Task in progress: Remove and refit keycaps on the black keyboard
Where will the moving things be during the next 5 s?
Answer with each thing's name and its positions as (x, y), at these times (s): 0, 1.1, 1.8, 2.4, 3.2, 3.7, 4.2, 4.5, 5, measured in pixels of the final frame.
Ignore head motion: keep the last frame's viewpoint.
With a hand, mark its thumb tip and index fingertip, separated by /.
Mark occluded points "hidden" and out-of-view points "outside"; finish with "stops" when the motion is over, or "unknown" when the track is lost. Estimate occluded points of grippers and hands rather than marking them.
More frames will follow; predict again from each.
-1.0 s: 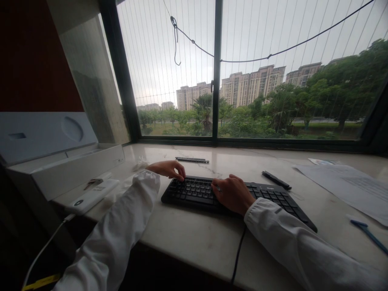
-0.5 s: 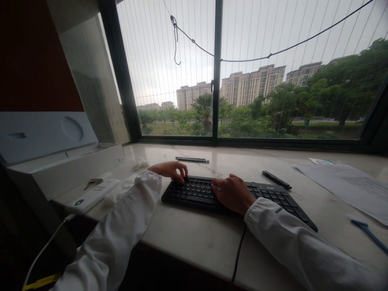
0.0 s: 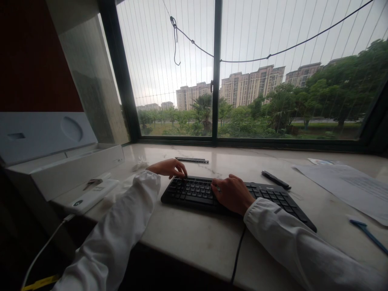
left hand: (185, 178)/(186, 176) (176, 182)/(174, 182) (176, 183)/(174, 182) (175, 185)/(173, 180) (174, 185)/(177, 181) (173, 185)/(176, 181) stops

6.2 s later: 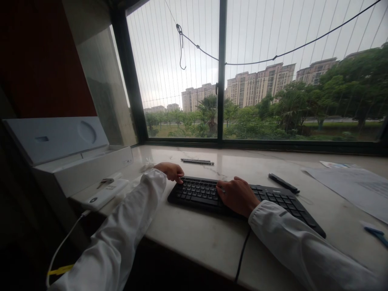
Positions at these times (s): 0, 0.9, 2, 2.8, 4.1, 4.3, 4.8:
small black keycap: (182, 178) (174, 166) (215, 164) (235, 165) (234, 172) (234, 172) (237, 183)
left hand: (184, 186)/(176, 175) (177, 167)/(174, 168) (216, 165)/(216, 165) (237, 167)/(235, 163) (234, 175)/(230, 172) (234, 175)/(230, 172) (234, 182)/(233, 180)
right hand: (218, 186)/(222, 191) (234, 176)/(235, 180) (264, 178)/(263, 177) (244, 168)/(245, 169) (236, 176)/(238, 170) (236, 176)/(237, 171) (238, 185)/(239, 182)

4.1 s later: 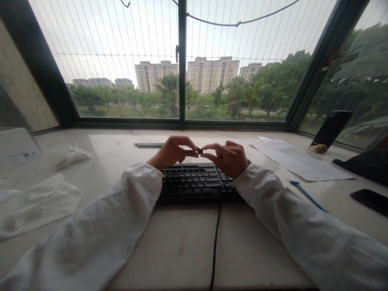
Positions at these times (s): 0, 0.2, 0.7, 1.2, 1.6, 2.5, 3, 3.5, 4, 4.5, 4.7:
small black keycap: (200, 151) (200, 152) (202, 163) (201, 168) (200, 169) hidden hidden hidden hidden hidden hidden
left hand: (200, 155)/(195, 152) (200, 155)/(195, 152) (199, 163)/(198, 162) (199, 163)/(198, 162) (199, 163)/(198, 163) (198, 163)/(198, 162) (201, 167)/(199, 165) (194, 155)/(188, 155) (193, 154)/(187, 155) (198, 162)/(191, 162) (201, 168)/(195, 166)
right hand: (203, 156)/(203, 150) (202, 156)/(202, 150) (204, 166)/(204, 163) (204, 170)/(204, 168) (204, 170)/(202, 168) (206, 173)/(207, 174) (205, 172)/(204, 172) (204, 173)/(202, 173) (200, 168)/(203, 171) (200, 160)/(203, 163) (201, 163)/(203, 164)

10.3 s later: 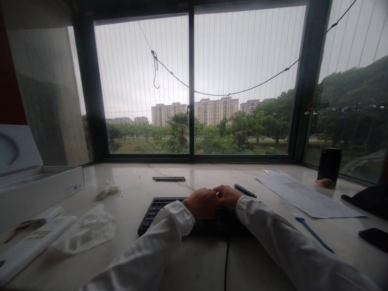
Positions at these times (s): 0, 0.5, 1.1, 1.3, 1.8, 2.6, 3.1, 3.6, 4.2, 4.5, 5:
left hand: (214, 208)/(210, 206) (212, 204)/(207, 202) (212, 202)/(204, 203) (212, 202)/(204, 203) (211, 203)/(204, 204) (207, 194)/(201, 199) (207, 196)/(201, 201) (211, 203)/(203, 206) (213, 203)/(202, 208) (211, 204)/(201, 208) (201, 185)/(196, 191)
right hand: (215, 202)/(212, 201) (215, 201)/(213, 202) (221, 208)/(219, 208) (220, 208)/(219, 207) (220, 208)/(219, 207) (213, 201)/(212, 200) (213, 203)/(211, 200) (214, 203)/(212, 202) (213, 206)/(216, 207) (213, 206)/(213, 207) (212, 197)/(213, 199)

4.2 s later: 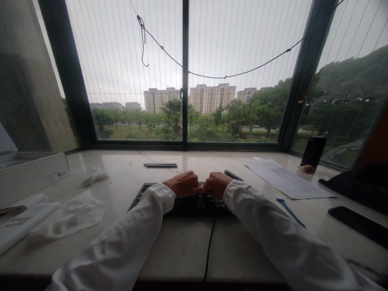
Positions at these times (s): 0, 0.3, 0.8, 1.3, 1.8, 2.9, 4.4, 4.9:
left hand: (202, 189)/(192, 193) (200, 189)/(191, 193) (192, 172)/(187, 178) (173, 164)/(168, 171) (178, 166)/(178, 165) (182, 165)/(179, 166) (195, 181)/(196, 173) (195, 180)/(196, 171)
right hand: (203, 192)/(206, 192) (203, 191)/(203, 192) (202, 183)/(203, 185) (202, 184)/(204, 186) (207, 175)/(208, 178) (207, 175)/(208, 178) (200, 176)/(199, 171) (198, 176)/(199, 172)

